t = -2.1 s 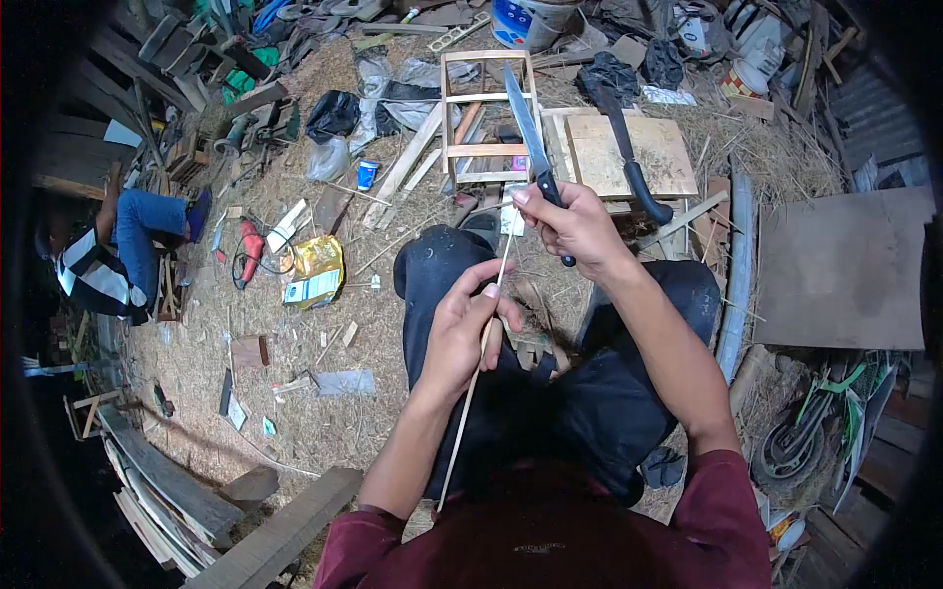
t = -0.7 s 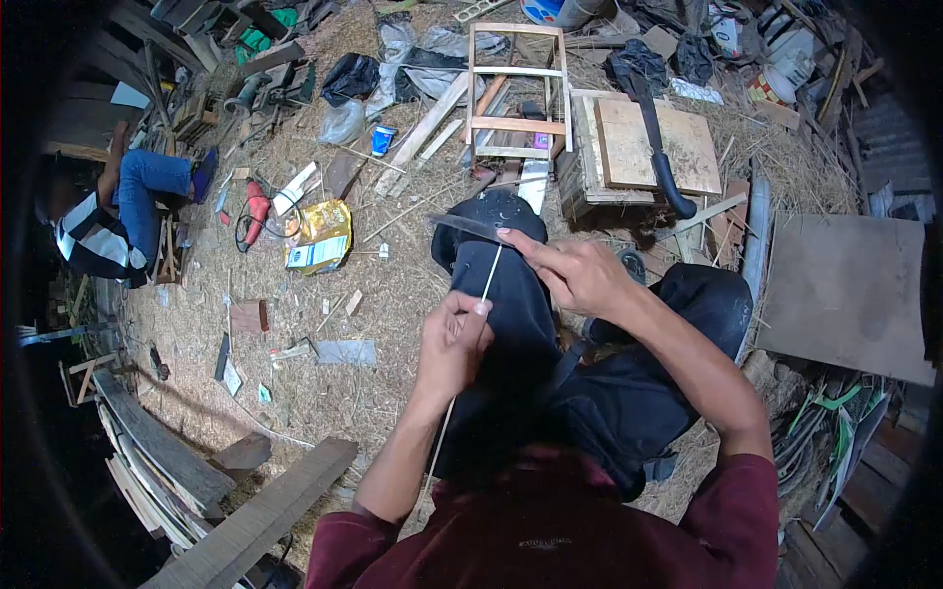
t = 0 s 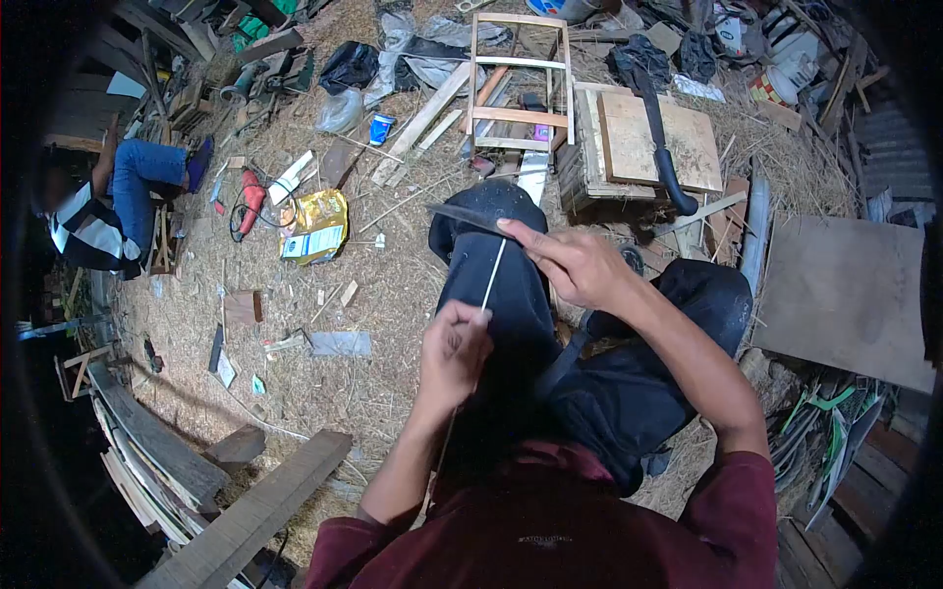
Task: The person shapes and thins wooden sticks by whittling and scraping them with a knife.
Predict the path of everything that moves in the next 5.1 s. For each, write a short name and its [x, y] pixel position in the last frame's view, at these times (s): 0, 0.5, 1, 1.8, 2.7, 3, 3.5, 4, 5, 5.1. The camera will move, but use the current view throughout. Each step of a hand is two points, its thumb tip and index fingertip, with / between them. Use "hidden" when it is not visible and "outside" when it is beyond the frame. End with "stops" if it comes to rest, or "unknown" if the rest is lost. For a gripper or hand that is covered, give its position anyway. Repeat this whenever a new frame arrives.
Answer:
thin wooden stick: [461, 377] [463, 377] [472, 373] [480, 376] [467, 357] [473, 366] [465, 332] [457, 344] stops
black-handled knife: [495, 225] [496, 226] [495, 226] [496, 219] [480, 233] [510, 193] [473, 225] [471, 253] [488, 225] [477, 247]
left hand: [483, 312]/[482, 324] [487, 319]/[483, 327] [490, 313]/[484, 326] [500, 321]/[496, 326] [492, 272]/[501, 289] [494, 307]/[500, 319] [478, 273]/[491, 292] [473, 295]/[483, 321] stops
right hand: [537, 258]/[504, 225] [537, 260]/[507, 225] [532, 261]/[504, 218] [532, 255]/[507, 211] [523, 263]/[491, 225] [540, 226]/[521, 185] [515, 256]/[482, 215] [518, 274]/[480, 244] [526, 256]/[490, 224] [531, 272]/[486, 243]

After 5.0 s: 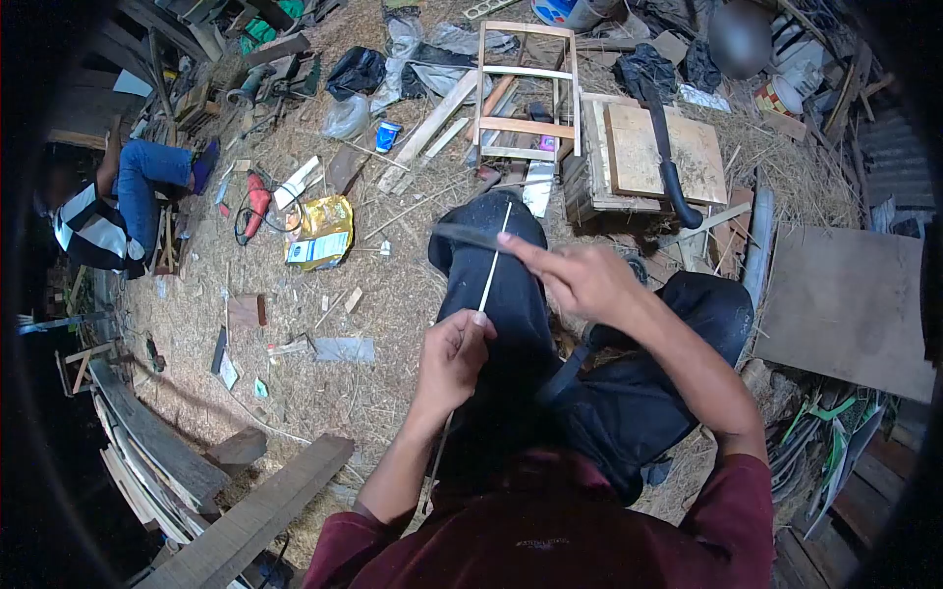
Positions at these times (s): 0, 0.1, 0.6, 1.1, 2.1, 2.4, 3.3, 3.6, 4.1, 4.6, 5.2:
black-handled knife: [495, 241] [484, 263] [486, 268] [483, 274] [553, 179] [512, 163] [506, 239] [509, 236] [503, 243] [503, 234] [537, 188]
left hand: [480, 311]/[490, 338] [480, 312]/[491, 339] [479, 309]/[490, 336] [471, 333]/[483, 357] [479, 316]/[494, 340] [488, 297]/[507, 293] [497, 277]/[492, 291] [498, 287]/[490, 296] [493, 300]/[484, 311] [499, 287]/[490, 296] [492, 267]/[487, 277]
right hand: [532, 272]/[497, 240] [537, 288]/[493, 260] [537, 294]/[497, 266] [533, 295]/[494, 270] [543, 220]/[539, 182] [509, 207]/[513, 215] [520, 255]/[551, 259] [524, 253]/[555, 258] [521, 258]/[553, 260] [519, 250]/[549, 254] [551, 239]/[560, 230]

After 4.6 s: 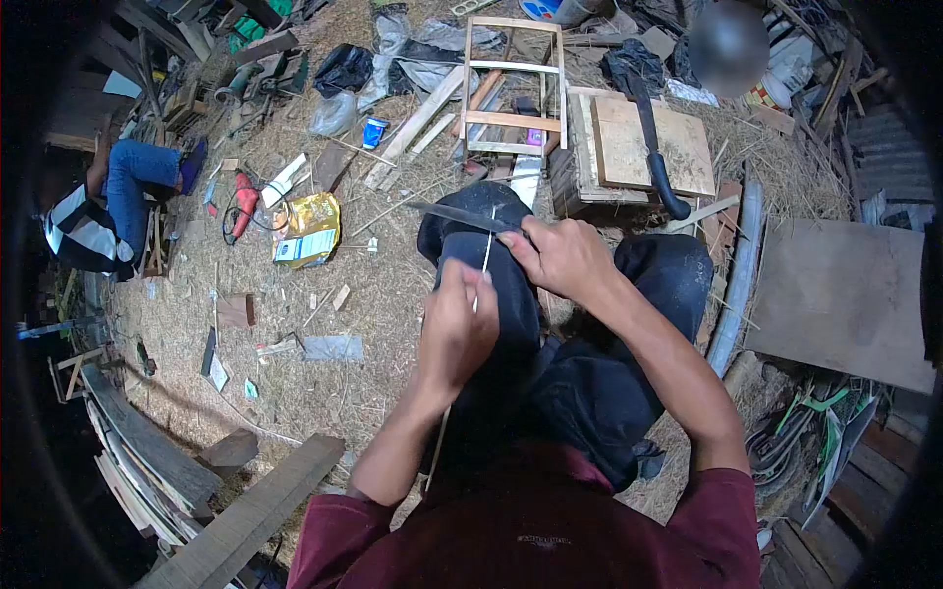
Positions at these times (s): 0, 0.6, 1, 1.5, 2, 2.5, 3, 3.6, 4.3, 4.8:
thin wooden stick: [460, 353] [451, 349] [460, 348] [461, 351] [463, 341] [455, 369] [455, 370] [455, 375] [457, 363] [464, 378]
black-handled knife: [489, 224] [523, 176] [498, 246] [493, 231] [483, 245] [488, 234] [491, 236] [488, 245] [492, 244] [497, 240]
left hand: [485, 277]/[476, 286] [478, 256]/[473, 267] [481, 254]/[474, 265] [485, 274]/[479, 288] [485, 255]/[480, 263] [479, 288]/[474, 298] [480, 297]/[473, 309] [478, 298]/[471, 307] [484, 284]/[478, 256] [490, 311]/[490, 281]
right hand: [505, 239]/[536, 243] [537, 227]/[546, 219] [533, 267]/[545, 254] [543, 243]/[545, 245] [533, 258]/[535, 255] [535, 253]/[537, 249] [537, 251]/[541, 248] [537, 261]/[539, 255] [536, 264]/[539, 255] [545, 258]/[545, 252]

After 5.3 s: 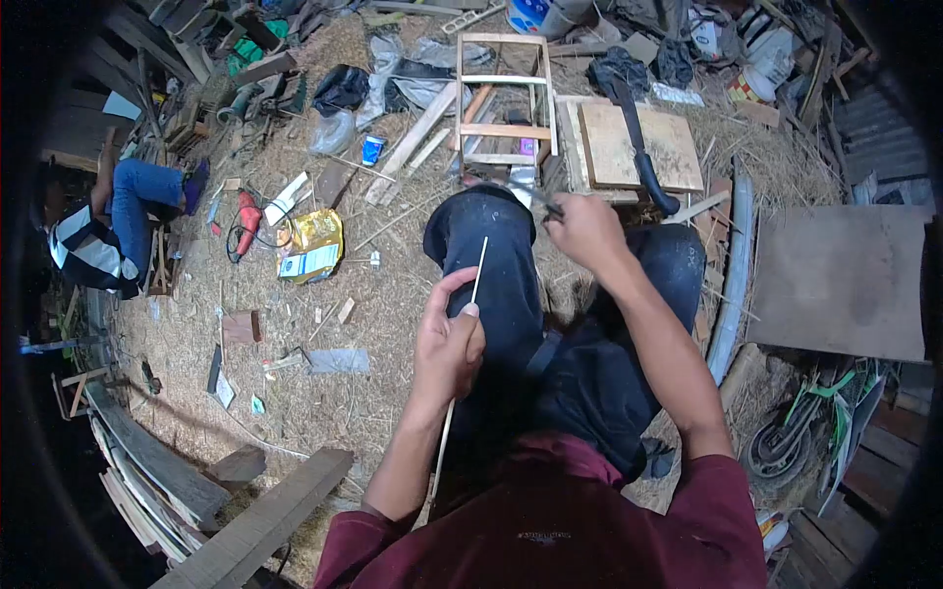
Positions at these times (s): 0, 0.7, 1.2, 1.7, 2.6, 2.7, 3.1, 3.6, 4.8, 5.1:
thin wooden stick: [455, 380] [492, 242] [548, 154] [576, 168] [567, 166] [570, 167] [573, 165] [576, 164] [536, 160] [544, 160]
black-handled knife: [533, 196] [629, 158] [672, 56] [661, 64] [628, 77] [660, 62] [693, 77] [723, 129] [595, 69] [671, 80]
left hand: [478, 306]/[474, 274] [566, 122]/[573, 119] [595, 67]/[607, 46] [623, 98]/[640, 81] [612, 93]/[627, 74] [618, 96]/[634, 74] [619, 88]/[632, 69] [628, 79]/[647, 70] [586, 83]/[602, 75] [596, 89]/[611, 73]
right hand: [551, 224]/[559, 215] [631, 173]/[639, 178] [673, 75]/[673, 73] [667, 78]/[661, 85] [645, 88]/[638, 94] [671, 81]/[662, 83] [681, 83]/[681, 74] [718, 138]/[713, 142] [626, 112]/[607, 59] [677, 86]/[677, 41]

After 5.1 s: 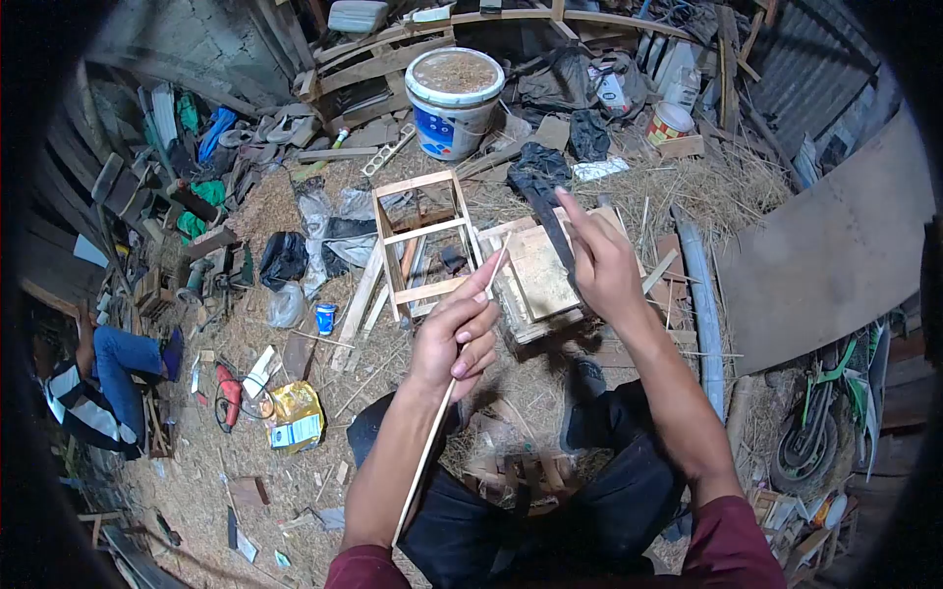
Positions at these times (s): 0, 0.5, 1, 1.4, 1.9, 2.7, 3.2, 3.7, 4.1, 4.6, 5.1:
thin wooden stick: [449, 389] [475, 408] [468, 414] [460, 413] [462, 413] [474, 414] [480, 406] [481, 412] [474, 402] [482, 423] [476, 410]
black-handled knife: [564, 236] [539, 258] [510, 270] [542, 259] [543, 263] [562, 241] [559, 234] [557, 234] [557, 238] [573, 262] [542, 324]
left hand: [482, 297]/[500, 256] [510, 301]/[524, 263] [504, 301]/[518, 264] [495, 298]/[508, 262] [498, 294]/[511, 255] [512, 299]/[525, 262] [517, 295]/[528, 264] [528, 308]/[539, 273] [507, 285]/[516, 252] [537, 323]/[546, 327] [527, 321]/[537, 329]
right hand: [574, 234]/[560, 188] [547, 278]/[540, 236] [531, 296]/[526, 247] [546, 270]/[545, 256] [548, 272]/[549, 267] [561, 263]/[561, 263] [562, 267]/[564, 263] [567, 263]/[570, 262] [562, 251]/[562, 253] [584, 291]/[584, 281] [554, 335]/[562, 331]

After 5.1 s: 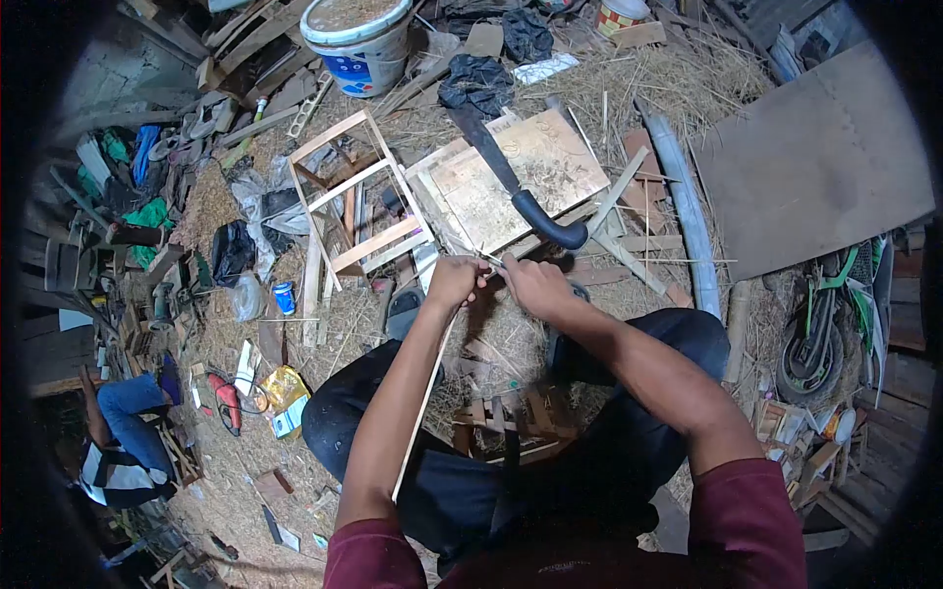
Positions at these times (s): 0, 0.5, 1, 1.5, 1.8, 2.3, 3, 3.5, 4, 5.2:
black-handled knife: [489, 264] [480, 259] [492, 248] [493, 253] [480, 261] [492, 248] [493, 248] [492, 259] [489, 258] [502, 241]
right hand: [504, 275]/[515, 267] [510, 275]/[509, 264] [519, 272]/[521, 256] [519, 277]/[517, 263] [515, 278]/[510, 268] [523, 268]/[520, 257] [522, 267]/[521, 258] [519, 276]/[515, 263] [519, 276]/[514, 267] [517, 261]/[523, 256]

